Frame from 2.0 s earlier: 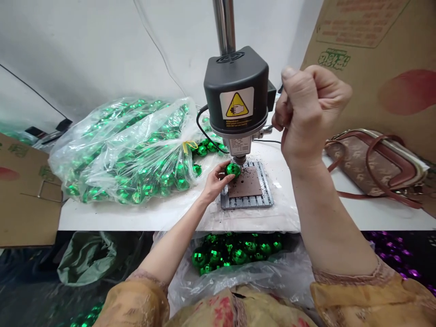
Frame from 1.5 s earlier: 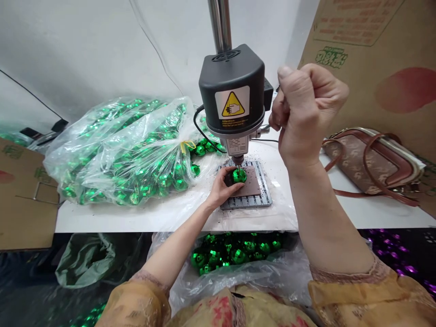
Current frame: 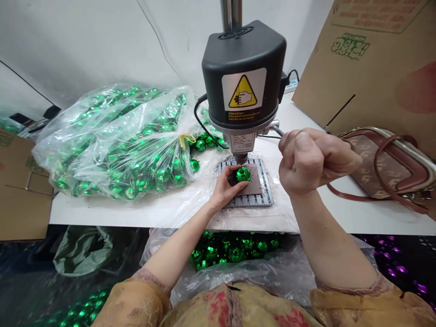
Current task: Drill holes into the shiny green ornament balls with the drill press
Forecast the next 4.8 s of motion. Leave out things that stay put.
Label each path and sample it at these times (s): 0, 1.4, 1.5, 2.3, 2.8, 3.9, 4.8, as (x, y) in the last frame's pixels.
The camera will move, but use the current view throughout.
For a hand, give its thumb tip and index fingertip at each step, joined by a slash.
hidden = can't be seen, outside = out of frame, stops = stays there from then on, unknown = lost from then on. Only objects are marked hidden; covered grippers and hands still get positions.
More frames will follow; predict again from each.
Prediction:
shiny green ornament ball: (194, 165) (194, 165) (194, 165) (222, 176) (234, 172) (243, 175) (243, 175)
left hand: (250, 181)/(240, 168) (226, 268)/(233, 259) (216, 227)/(225, 224) (227, 182)/(225, 164) (237, 178)/(234, 165) (248, 183)/(242, 167) (248, 183)/(240, 167)
right hand: (297, 138)/(308, 165) (309, 52)/(319, 103) (308, 57)/(318, 107) (313, 51)/(315, 109) (311, 53)/(314, 111) (313, 68)/(317, 125) (294, 143)/(308, 169)

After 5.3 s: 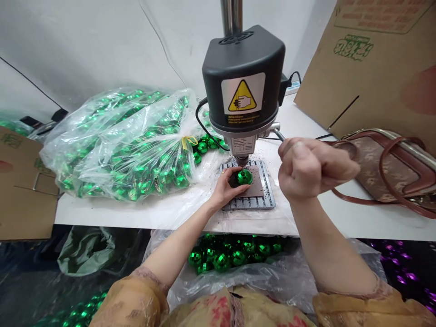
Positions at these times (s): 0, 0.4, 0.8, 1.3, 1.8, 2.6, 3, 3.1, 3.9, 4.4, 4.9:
drill press feed lever: (279, 134) (277, 131) (275, 133) (280, 133) (280, 135) (284, 141) (283, 145) (283, 144) (281, 139) (273, 137) (273, 135)
shiny green ornament ball: (244, 177) (228, 229) hidden hidden hidden hidden hidden hidden hidden hidden hidden
open clear plastic bag of green balls: (236, 261) (236, 261) (236, 261) (236, 261) (235, 279) (244, 269) (247, 265) (248, 264) (239, 265) stops
left hand: (250, 185)/(241, 170) (236, 236)/(231, 213) (220, 258)/(229, 242) (219, 257)/(235, 241) (243, 308)/(241, 311) (234, 251)/(239, 225) (259, 238)/(258, 225) (266, 241)/(262, 225) (217, 257)/(224, 247) (200, 169)/(208, 164) (198, 155)/(200, 149)
right hand: (294, 146)/(308, 173) (306, 53)/(317, 97) (310, 61)/(322, 108) (313, 61)/(322, 111) (315, 58)/(327, 106) (314, 54)/(325, 106) (359, 84)/(323, 110) (356, 77)/(321, 110) (308, 69)/(315, 116) (300, 77)/(302, 127) (299, 84)/(303, 134)

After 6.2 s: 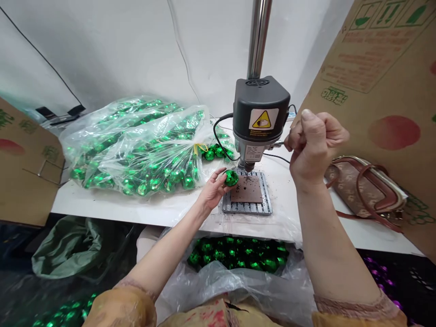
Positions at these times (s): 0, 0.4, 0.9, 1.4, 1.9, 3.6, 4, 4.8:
shiny green ornament ball: (230, 178) (237, 177) (244, 181) (247, 184) (247, 183) hidden hidden hidden
shiny green ornament ball: (209, 154) (209, 154) (209, 154) (209, 154) (209, 154) (209, 154) (218, 160) (239, 172)
left hand: (227, 173)/(226, 168) (241, 182)/(235, 170) (248, 189)/(245, 172) (253, 189)/(247, 176) (254, 190)/(247, 176) (230, 247)/(235, 235) (213, 159)/(216, 153) (238, 175)/(232, 169)
right hand: (306, 111)/(307, 143) (308, 110)/(310, 141) (311, 108)/(310, 140) (310, 110)/(309, 142) (306, 137)/(310, 162) (302, 101)/(307, 129) (302, 103)/(307, 129) (304, 98)/(311, 130)

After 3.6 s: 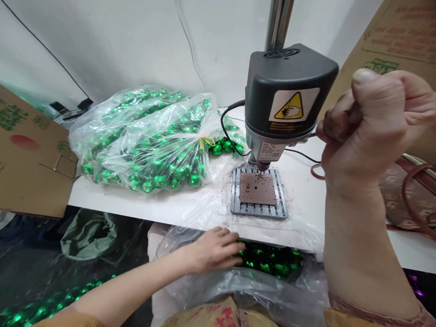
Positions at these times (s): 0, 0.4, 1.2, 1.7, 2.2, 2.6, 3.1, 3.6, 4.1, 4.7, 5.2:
drill press feed lever: (311, 135) (311, 135) (317, 137) (322, 136) (319, 135) (315, 140) (312, 143) (312, 145) (319, 141) (314, 140) (316, 135)
shiny green ornament ball: (217, 149) (226, 156) (250, 172) (259, 179) (262, 183) (262, 183) (262, 183) (262, 183) (260, 185) hidden hidden
left hand: (238, 253)/(243, 241) (220, 153)/(224, 147) (249, 173)/(241, 166) (260, 185)/(253, 171) (267, 191)/(258, 174) (267, 192)/(258, 174) (266, 192)/(258, 175) (266, 191)/(258, 175) (264, 191)/(254, 176) (222, 168)/(228, 166) (229, 149)/(222, 146)
right hand: (362, 73)/(361, 119) (360, 77)/(361, 120) (370, 67)/(367, 121) (394, 60)/(361, 122) (377, 71)/(362, 126) (355, 130)/(355, 167) (338, 151)/(343, 177) (328, 162)/(337, 184) (362, 98)/(356, 146) (358, 101)/(350, 143) (357, 104)/(351, 147)

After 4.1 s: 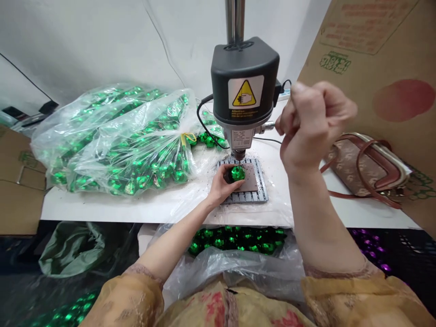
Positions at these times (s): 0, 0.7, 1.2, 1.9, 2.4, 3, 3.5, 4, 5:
shiny green ornament ball: (211, 143) (211, 143) (206, 147) (233, 168) (240, 172) (240, 170) (240, 170) (240, 171) hidden
left hand: (244, 180)/(235, 167) (204, 163)/(210, 160) (210, 143)/(203, 141) (236, 174)/(229, 162) (244, 180)/(238, 165) (245, 178)/(237, 165) (245, 178)/(237, 166) (245, 177)/(236, 165) (222, 146)/(222, 139)
right hand: (295, 83)/(301, 127) (295, 86)/(296, 125) (295, 90)/(297, 128) (300, 78)/(301, 127) (299, 82)/(303, 127) (293, 116)/(303, 147) (285, 137)/(295, 161) (293, 95)/(304, 135) (295, 81)/(300, 121)

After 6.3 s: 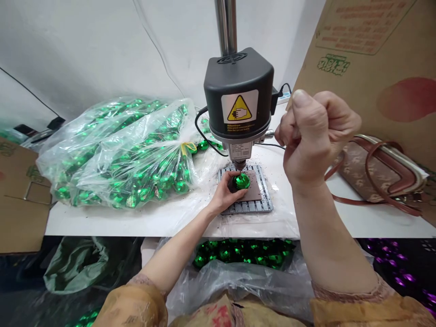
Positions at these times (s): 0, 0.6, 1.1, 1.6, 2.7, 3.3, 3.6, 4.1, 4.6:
shiny green ornament ball: (243, 183) (242, 182) (242, 182) (236, 190) hidden hidden hidden hidden hidden
shiny green ornament ball: (204, 145) (204, 145) (204, 145) (204, 145) hidden (213, 172) (229, 178) (240, 182) (241, 181)
left hand: (249, 189)/(240, 174) (249, 190)/(240, 175) (249, 190)/(239, 175) (245, 197)/(235, 184) (210, 145)/(210, 143) (214, 166)/(216, 164) (232, 177)/(229, 169) (245, 188)/(238, 173) (247, 189)/(240, 173)
right hand: (297, 92)/(303, 136) (295, 131)/(306, 161) (286, 153)/(301, 175) (292, 82)/(305, 127) (295, 93)/(300, 136) (297, 93)/(301, 135) (296, 92)/(301, 135) (299, 89)/(306, 134) (292, 130)/(307, 161)

